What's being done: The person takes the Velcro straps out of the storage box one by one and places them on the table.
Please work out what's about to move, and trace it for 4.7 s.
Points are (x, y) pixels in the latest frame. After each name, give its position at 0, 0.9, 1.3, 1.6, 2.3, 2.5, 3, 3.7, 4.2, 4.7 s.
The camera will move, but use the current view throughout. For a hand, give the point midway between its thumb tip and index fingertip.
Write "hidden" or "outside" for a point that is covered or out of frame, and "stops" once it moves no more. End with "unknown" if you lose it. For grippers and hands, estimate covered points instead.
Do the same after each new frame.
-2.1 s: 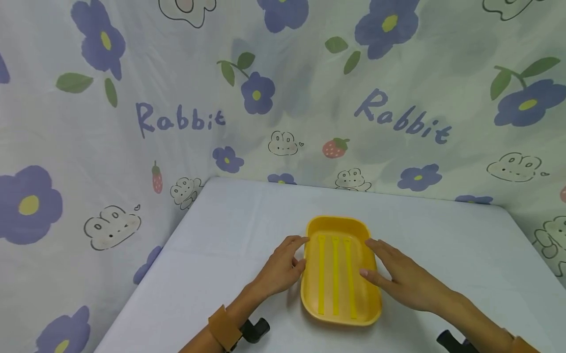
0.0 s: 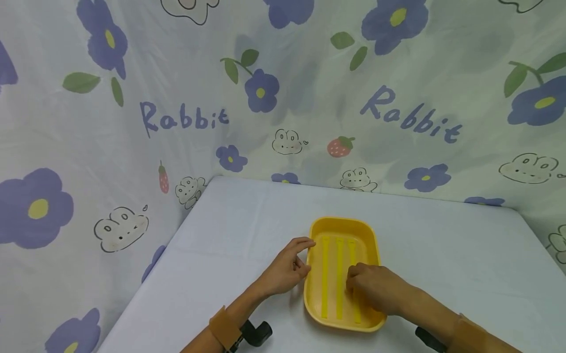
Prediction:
yellow Velcro strap: (355, 282) (354, 282) (360, 281) (360, 282) (363, 284) (362, 285) (364, 284) (363, 273) (378, 268) (399, 265)
right hand: (347, 296) (344, 297) (344, 299) (346, 301) (347, 303) (349, 303) (344, 294) (345, 270) (363, 245) (387, 238)

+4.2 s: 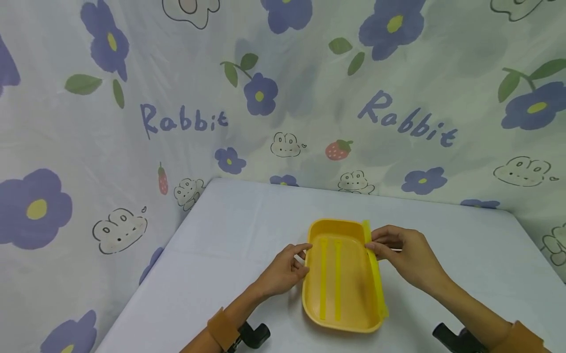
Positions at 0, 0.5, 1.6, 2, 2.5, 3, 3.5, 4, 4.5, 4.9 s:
yellow Velcro strap: (375, 269) (397, 266) (426, 295) (428, 296) (431, 299) stops
right hand: (361, 246) (384, 240) (415, 271) (416, 275) (419, 278) (420, 278) (422, 276) (421, 277) (421, 277) (419, 273)

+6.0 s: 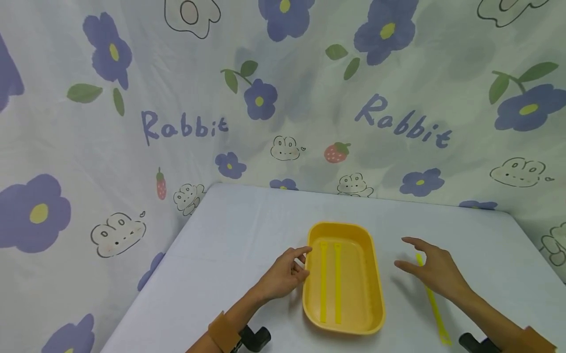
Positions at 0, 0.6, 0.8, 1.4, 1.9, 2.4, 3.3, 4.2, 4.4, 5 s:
yellow Velcro strap: (338, 283) (338, 283) (338, 283) (338, 283) (338, 283) (338, 283) (341, 287) (353, 293) (356, 294) (359, 297)
right hand: (392, 253) (367, 255) (361, 259) (345, 270) (334, 289) (328, 298) (330, 304) (342, 308) stops

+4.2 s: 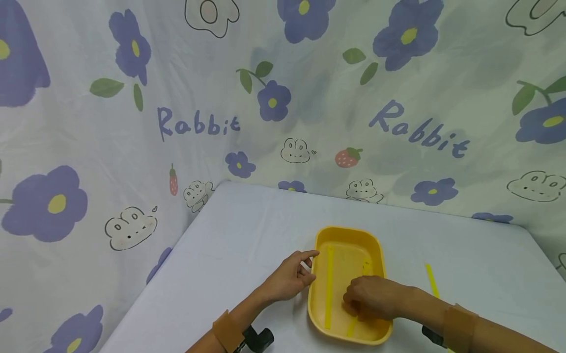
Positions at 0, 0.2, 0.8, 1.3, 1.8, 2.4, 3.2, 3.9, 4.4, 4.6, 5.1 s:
yellow Velcro strap: (360, 300) (363, 301) (367, 305) (364, 284) (365, 271) (380, 262) (409, 273) (418, 288) (418, 298) (419, 301) (413, 305)
right hand: (349, 315) (349, 317) (350, 316) (341, 290) (344, 265) (365, 240) (396, 252) (408, 268) (405, 277) (405, 280) (404, 287)

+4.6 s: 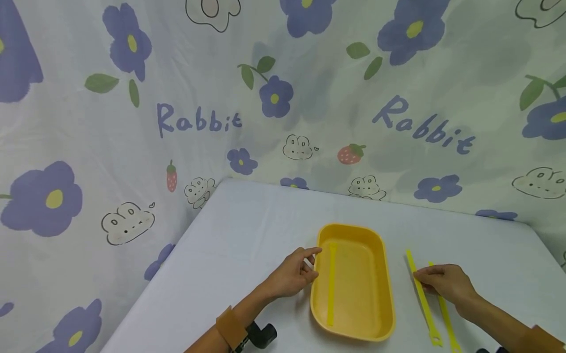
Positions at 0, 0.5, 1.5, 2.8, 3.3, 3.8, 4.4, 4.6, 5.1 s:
right hand: (408, 277) (408, 285) (407, 286) (407, 286) (405, 280) (397, 265) (382, 258) (377, 257) (368, 255)

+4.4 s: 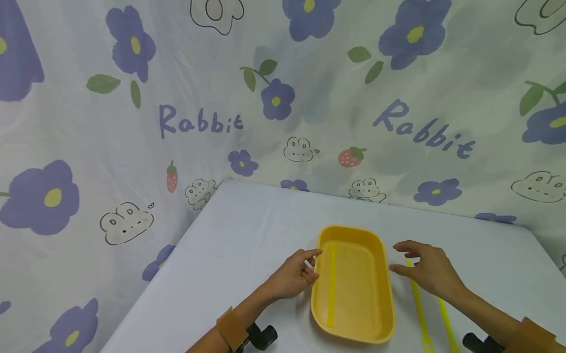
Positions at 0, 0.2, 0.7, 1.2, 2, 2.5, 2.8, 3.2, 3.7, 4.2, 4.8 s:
yellow Velcro strap: (333, 287) (333, 287) (333, 287) (333, 287) (333, 287) (333, 287) (333, 287) (330, 289) (334, 291) (339, 293) (345, 298)
right hand: (384, 261) (379, 260) (370, 258) (354, 262) (332, 283) (325, 302) (322, 309) (320, 309) (322, 307) (326, 306) (329, 311)

